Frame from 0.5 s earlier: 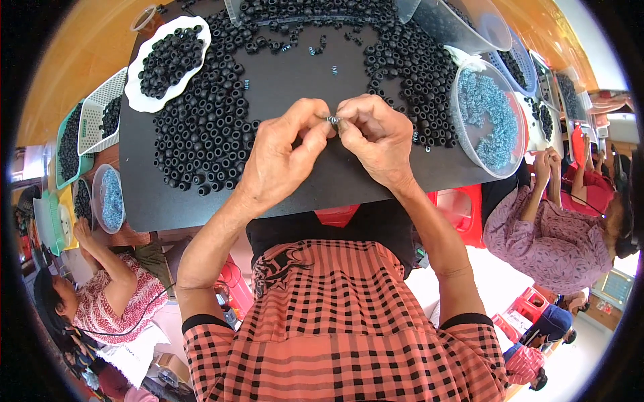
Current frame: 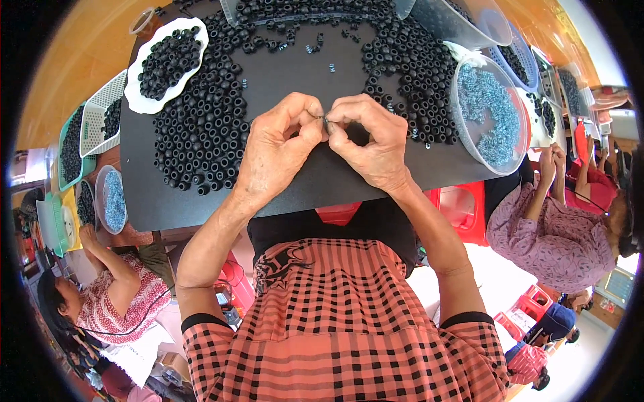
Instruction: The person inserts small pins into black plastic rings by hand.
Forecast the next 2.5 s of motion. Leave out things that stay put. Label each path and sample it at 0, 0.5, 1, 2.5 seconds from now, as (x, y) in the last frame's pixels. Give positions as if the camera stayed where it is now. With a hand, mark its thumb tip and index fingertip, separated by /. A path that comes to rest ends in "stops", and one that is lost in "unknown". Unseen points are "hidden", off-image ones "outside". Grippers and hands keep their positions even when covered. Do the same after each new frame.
left hand: (318, 123)/(321, 120) (326, 129)/(333, 112) (324, 127)/(327, 119) (325, 124)/(333, 129)

